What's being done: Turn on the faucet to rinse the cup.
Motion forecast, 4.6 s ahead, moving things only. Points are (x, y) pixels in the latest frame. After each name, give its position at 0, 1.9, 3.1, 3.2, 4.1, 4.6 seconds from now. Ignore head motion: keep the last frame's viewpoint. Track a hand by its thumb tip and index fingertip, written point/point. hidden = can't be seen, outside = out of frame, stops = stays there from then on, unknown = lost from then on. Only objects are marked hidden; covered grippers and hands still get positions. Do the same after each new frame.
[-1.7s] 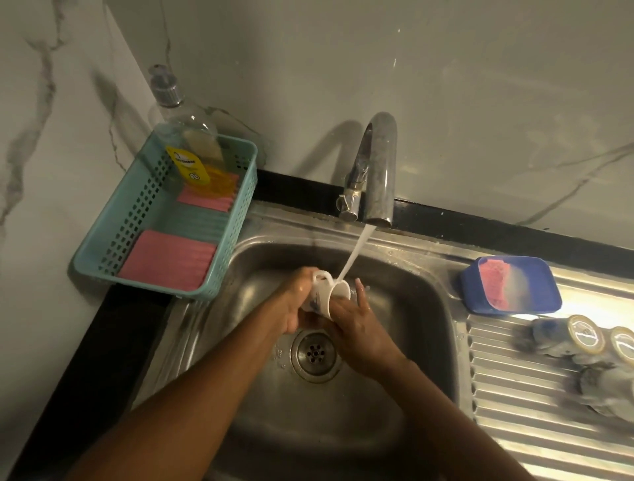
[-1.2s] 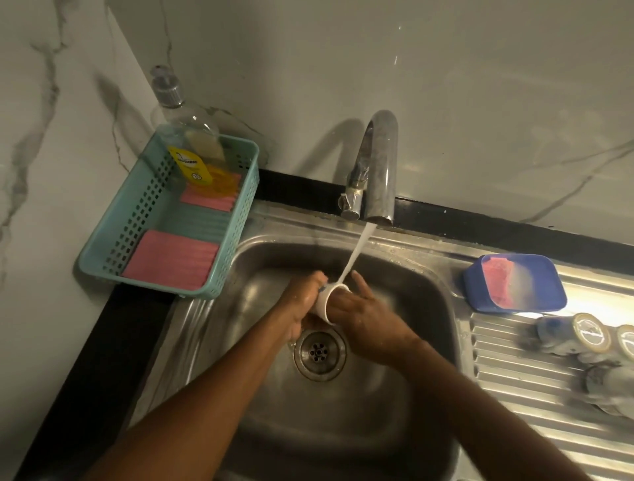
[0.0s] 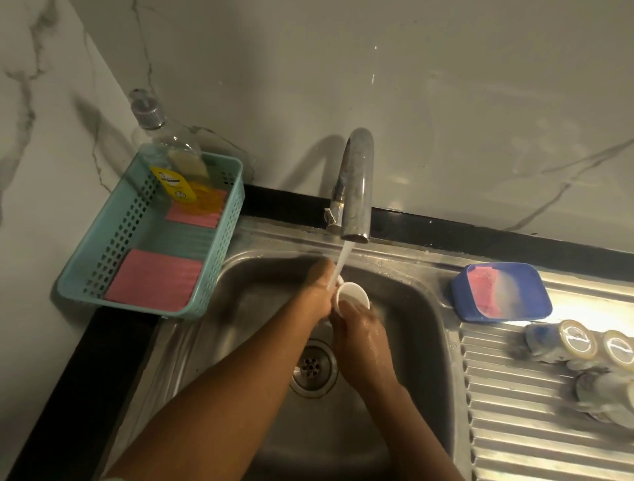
white cup with blue flowers: (350, 300) (297, 304) (326, 298) (313, 300) (340, 312) (331, 296)
left hand: (335, 267)/(344, 279) (293, 286)/(303, 295) (291, 297)/(300, 298) (292, 296)/(306, 300) (352, 283)/(360, 294) (322, 271)/(338, 286)
right hand: (329, 311)/(325, 316) (345, 269)/(341, 267) (302, 305)/(319, 294) (303, 303)/(319, 292) (341, 334)/(352, 288) (316, 285)/(316, 283)

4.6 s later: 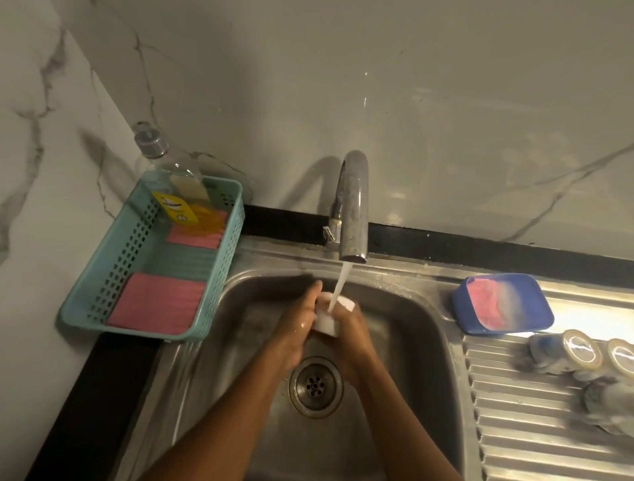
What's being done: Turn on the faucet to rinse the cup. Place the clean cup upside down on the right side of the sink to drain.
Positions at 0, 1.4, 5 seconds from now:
white cup with blue flowers: (332, 313) (347, 360) (603, 433)
chrome faucet handle: (332, 233) (328, 241) (350, 251)
left hand: (322, 289)/(338, 303) (327, 264)/(332, 248) (626, 360)/outside
right hand: (316, 303)/(316, 300) (323, 358)/(352, 354) (583, 453)/(572, 392)

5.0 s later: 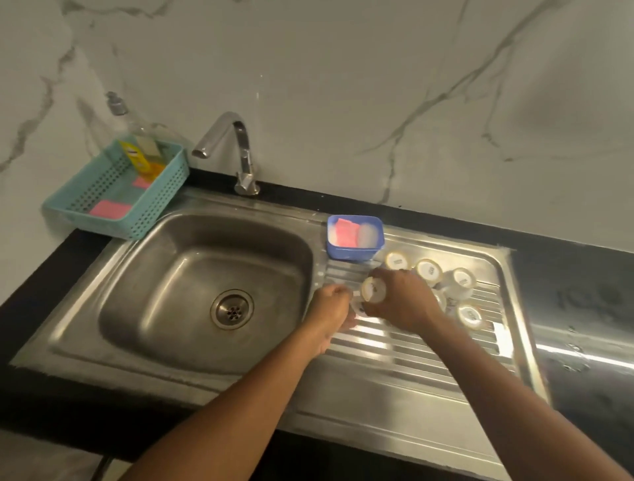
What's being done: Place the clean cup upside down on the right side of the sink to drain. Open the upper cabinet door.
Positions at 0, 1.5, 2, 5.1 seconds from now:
white cup with blue flowers: (372, 292) (395, 292) stops
left hand: (401, 252)/(410, 250) (373, 393)/(389, 369) outside/(585, 469) unknown
right hand: (361, 307)/(370, 276) (404, 414)/(407, 388) outside/(573, 460) unknown

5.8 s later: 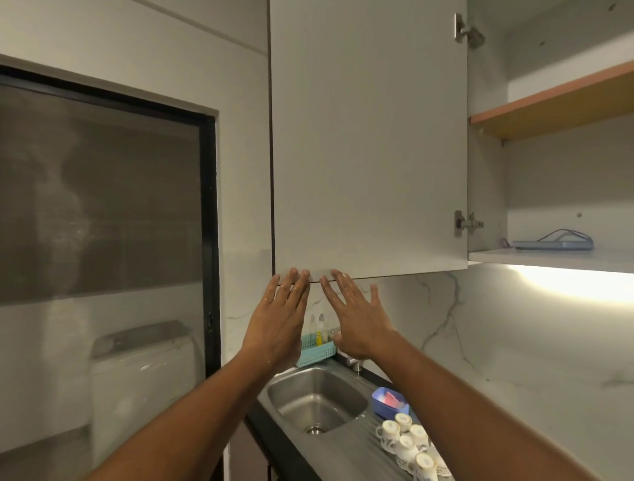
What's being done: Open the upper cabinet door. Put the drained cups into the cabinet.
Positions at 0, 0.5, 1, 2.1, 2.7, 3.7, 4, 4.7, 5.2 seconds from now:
white cup with blue flowers: (424, 467) (424, 467) (424, 467) (426, 469) (478, 435) (557, 223) (541, 233) (537, 240) (533, 240)
white cup with dark patterned band: (440, 462) (440, 462) (440, 462) (439, 456) (499, 433) (596, 226) (568, 238) (554, 241) (552, 242)
left hand: (297, 326)/(308, 273) (338, 334)/(335, 295) (445, 437)/(428, 411) (441, 473)/(421, 460) (499, 447)/(477, 434) (582, 221)/(551, 222) (568, 235)/(537, 230) (565, 249)/(523, 240) (562, 248)/(521, 241)
right hand: (333, 335)/(326, 275) (361, 337)/(339, 292) (485, 443)/(460, 419) (436, 470)/(437, 448) (493, 447)/(490, 421) (580, 229)/(580, 223) (560, 244)/(557, 235) (557, 251)/(556, 236) (555, 253)/(554, 233)

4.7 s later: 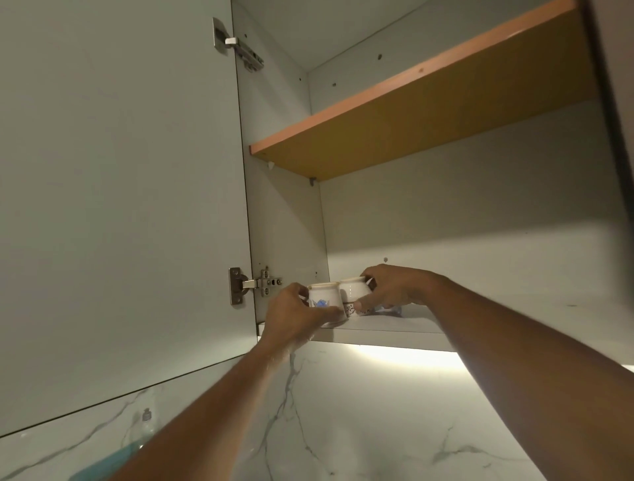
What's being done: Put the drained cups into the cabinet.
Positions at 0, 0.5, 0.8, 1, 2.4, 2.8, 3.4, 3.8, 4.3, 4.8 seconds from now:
white cup with dark patterned band: (355, 295) (354, 295) (353, 294) (354, 294) (357, 296) (363, 308) stops
left hand: (350, 313)/(317, 299) (351, 309)/(316, 300) (356, 305)/(323, 296) (358, 307)/(323, 298) (327, 328)/(306, 315) outside outside outside outside outside
right hand: (355, 309)/(359, 287) (355, 312)/(357, 283) (346, 311)/(348, 280) (353, 311)/(346, 281) (356, 283)/(356, 268) (302, 477)/(290, 451) outside outside outside outside

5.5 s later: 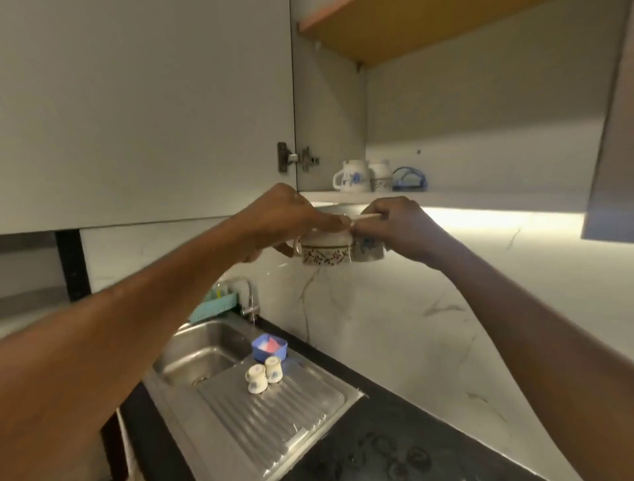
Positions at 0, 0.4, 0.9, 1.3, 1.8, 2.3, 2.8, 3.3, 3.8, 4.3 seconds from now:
white cup with dark patterned band: (325, 244) (365, 138) (386, 177) (394, 176) (387, 169) (386, 171) (385, 175) stops
white cup with blue flowers: (368, 239) (408, 138) (420, 174) (424, 177) (412, 173) stops
left hand: (345, 223)/(326, 230) (384, 107)/(363, 125) (407, 154)/(380, 164) (430, 155)/(385, 170) (423, 167)/(379, 175) (418, 169)/(371, 153) (412, 168)/(384, 164) (413, 172)/(386, 148) (407, 174)/(385, 153) (402, 138)/(383, 147)
right hand: (350, 230)/(361, 231) (385, 116)/(399, 134) (397, 161)/(406, 173) (411, 167)/(418, 162) (411, 178)/(419, 162) (414, 180)/(413, 153) (413, 179)/(405, 161) (411, 184)/(405, 158) (409, 184)/(406, 156) (415, 181)/(404, 158)

